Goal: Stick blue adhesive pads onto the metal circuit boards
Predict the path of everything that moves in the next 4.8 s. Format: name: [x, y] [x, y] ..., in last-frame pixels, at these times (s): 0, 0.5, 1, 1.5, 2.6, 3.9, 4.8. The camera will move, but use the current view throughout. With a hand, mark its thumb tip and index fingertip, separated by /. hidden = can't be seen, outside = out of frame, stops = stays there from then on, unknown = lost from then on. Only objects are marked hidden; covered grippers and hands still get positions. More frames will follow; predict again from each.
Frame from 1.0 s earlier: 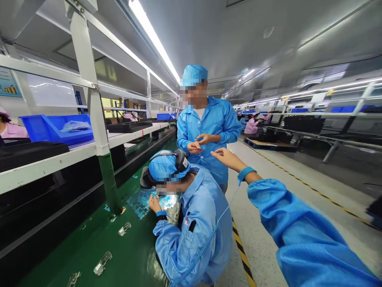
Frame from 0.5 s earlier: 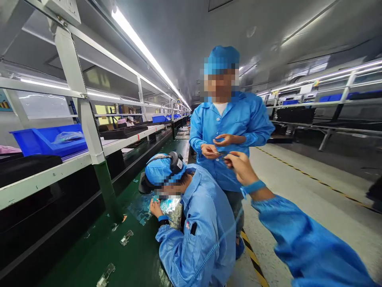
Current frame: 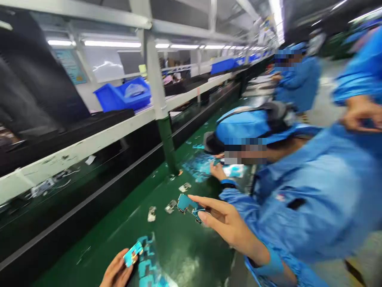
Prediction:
metal circuit board with blue pad: [190, 206] [140, 219] stops
left hand: [126, 252]/[126, 245] [126, 255]/[128, 253] [127, 254]/[130, 251] [127, 255]/[131, 252] [125, 257]/[131, 249] [128, 260]/[132, 253] [128, 259]/[133, 252]
right hand: [198, 214]/[187, 199] [143, 217]/[142, 213] [136, 249]/[135, 246] [142, 244]/[139, 246] [138, 247]/[141, 248] stops

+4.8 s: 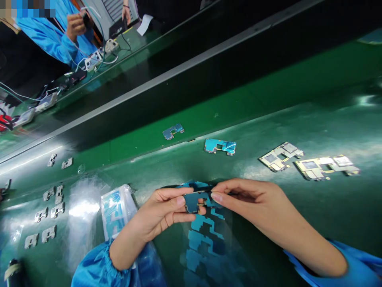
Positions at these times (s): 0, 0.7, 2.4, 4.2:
metal circuit board with blue pad: [220, 147] [220, 147] [220, 147] [187, 180]
metal circuit board with blue pad: [197, 200] [200, 201] hidden [181, 102]
left hand: [187, 200]/[194, 190] [189, 200]/[194, 191] [78, 163]/[68, 161] [169, 187]/[169, 183]

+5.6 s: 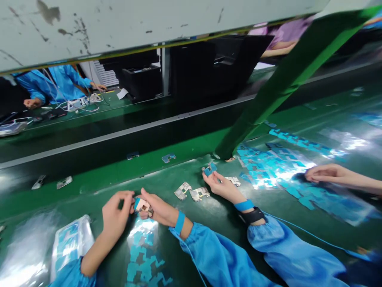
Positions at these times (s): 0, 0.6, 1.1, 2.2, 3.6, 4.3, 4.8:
metal circuit board with blue pad: [143, 206] [150, 202] [154, 193] [157, 196] [154, 199] [159, 193] [154, 194]
left hand: [127, 193]/[127, 198] [139, 206]/[141, 203] [143, 204]/[142, 204] [138, 198]/[140, 200] [140, 201]/[142, 204] [145, 201]/[145, 194] [143, 201]/[144, 201]
right hand: [142, 187]/[134, 205] [151, 184]/[134, 192] [151, 184]/[145, 181] [150, 190]/[143, 190] [144, 199]/[138, 196] [151, 188]/[141, 189] [148, 192]/[138, 192]

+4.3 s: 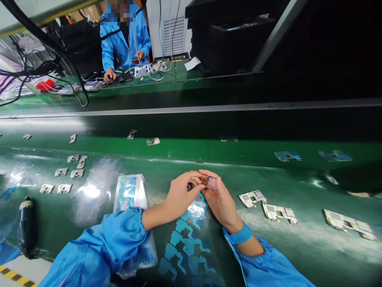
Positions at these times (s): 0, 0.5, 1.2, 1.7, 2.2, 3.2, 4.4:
metal circuit board with blue pad: [207, 183] [201, 181] [209, 183] [202, 180] [203, 184] [209, 194] [209, 197]
left hand: [201, 186]/[205, 178] [199, 184]/[202, 186] [200, 192]/[201, 187] [199, 186]/[202, 187] [200, 194]/[203, 197] [200, 187]/[200, 188] [204, 195]/[208, 196]
right hand: [218, 176]/[202, 172] [213, 179]/[197, 173] [221, 174]/[205, 177] [215, 179]/[202, 178] [214, 180]/[203, 181] [227, 179]/[203, 190] [206, 181]/[201, 193]

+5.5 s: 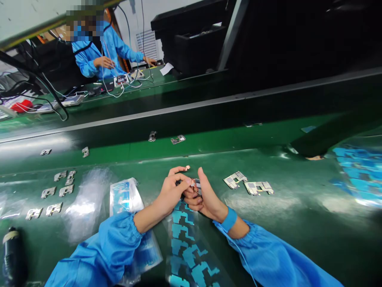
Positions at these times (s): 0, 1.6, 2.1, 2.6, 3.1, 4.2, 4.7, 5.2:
metal circuit board with blue pad: [196, 187] [190, 181] [201, 181] [215, 216] outside outside outside hidden
blue adhesive pad with copper backing: hidden hidden [187, 180] [190, 200] [208, 275] outside outside hidden
left hand: [190, 180]/[191, 187] [191, 183]/[193, 189] [188, 177]/[185, 187] [201, 194]/[197, 194] [234, 279]/[215, 267] outside/[217, 279] outside unknown

